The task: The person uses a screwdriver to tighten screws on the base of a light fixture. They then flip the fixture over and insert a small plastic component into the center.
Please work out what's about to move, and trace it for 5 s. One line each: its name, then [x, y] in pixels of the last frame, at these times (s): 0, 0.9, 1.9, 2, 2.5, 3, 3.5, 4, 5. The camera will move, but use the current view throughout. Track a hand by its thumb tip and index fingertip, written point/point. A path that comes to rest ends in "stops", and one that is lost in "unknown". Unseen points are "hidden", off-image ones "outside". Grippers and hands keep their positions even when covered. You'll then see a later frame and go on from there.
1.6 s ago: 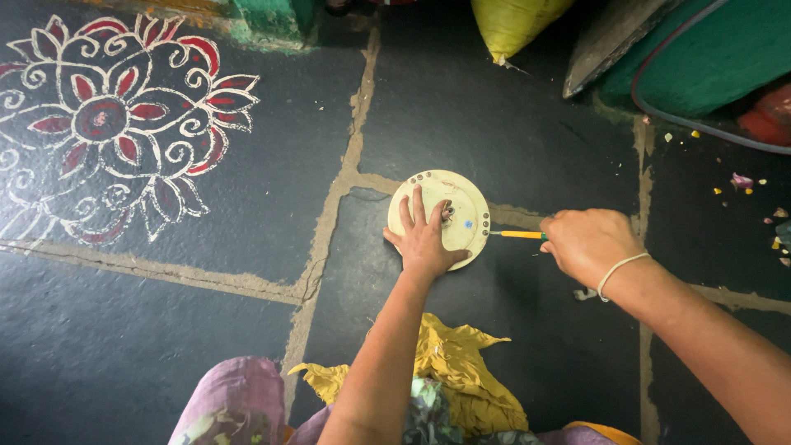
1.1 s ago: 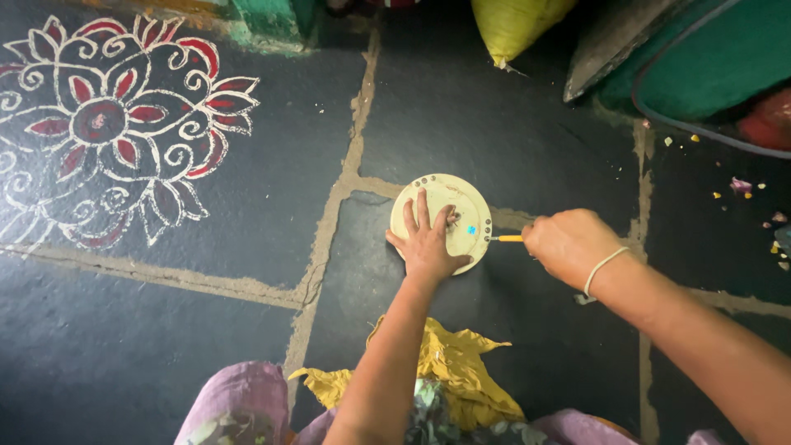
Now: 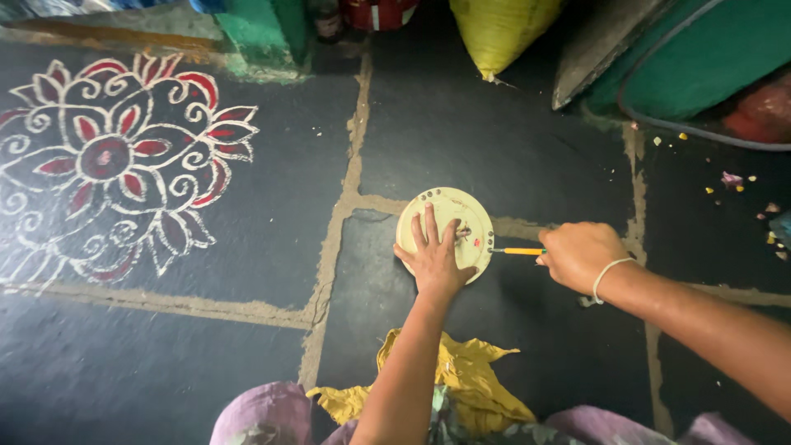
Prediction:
round cream fixture housing: [445, 236] [445, 236] [442, 267] [457, 267] [460, 275] [442, 276] [459, 290] [435, 288] [448, 284]
yellow and green screwdriver: [539, 251] [559, 287] [524, 306] stops
left hand: [473, 275]/[456, 222] [388, 278]/[377, 271] [441, 287]/[410, 263] [454, 297]/[428, 265] [443, 304]/[435, 267] [436, 307]/[416, 271] [465, 316]/[443, 267] [428, 327]/[412, 276] [443, 317]/[426, 268]
right hand: [540, 260]/[557, 257] [570, 298]/[568, 302] [530, 272]/[527, 268] [541, 257]/[529, 250] [533, 238]/[475, 247] [496, 221]/[454, 244] [486, 261]/[468, 262] [500, 238]/[456, 254] [530, 226]/[479, 236]

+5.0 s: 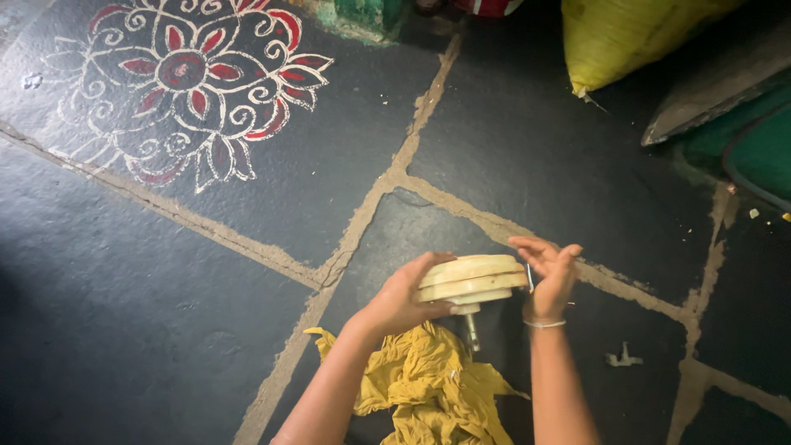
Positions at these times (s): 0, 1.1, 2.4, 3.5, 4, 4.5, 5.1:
round cream fixture housing: [470, 279] [475, 268] [450, 246] [468, 240] [462, 232] [463, 239] [465, 232]
small grey plastic component: [624, 358] [624, 358] hidden [639, 356] [622, 319] [559, 281] [496, 247]
left hand: [454, 311]/[452, 256] [477, 299]/[471, 241] [437, 238]/[425, 218] [429, 242]/[407, 234] [434, 250]/[414, 245] [449, 266]/[421, 234] [467, 255]/[461, 217]
right hand: [581, 247]/[521, 242] [515, 252]/[495, 245] [618, 305]/[616, 302] [631, 371]/[647, 350] [614, 331]/[614, 335] [555, 296]/[559, 295] [493, 256]/[500, 249]

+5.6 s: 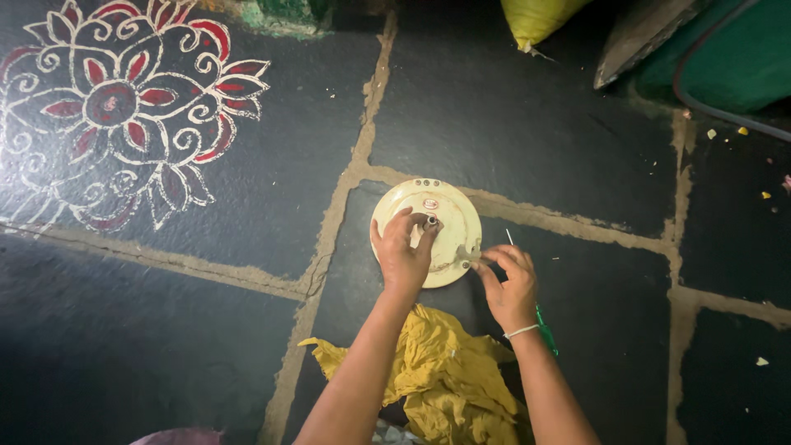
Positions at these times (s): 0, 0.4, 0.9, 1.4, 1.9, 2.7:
small grey plastic component: [467, 256] [468, 261] [461, 258] [461, 253] [453, 238] [446, 229]
left hand: [436, 229]/[426, 221] [434, 229]/[430, 212] [442, 235]/[439, 217] [440, 222]/[438, 209] [443, 221]/[439, 203] [436, 225]/[435, 213]
right hand: [475, 265]/[483, 255] [476, 271]/[483, 262] [468, 267]/[477, 259] [470, 263]/[477, 255] [460, 248]/[469, 241] [446, 239]/[452, 229]

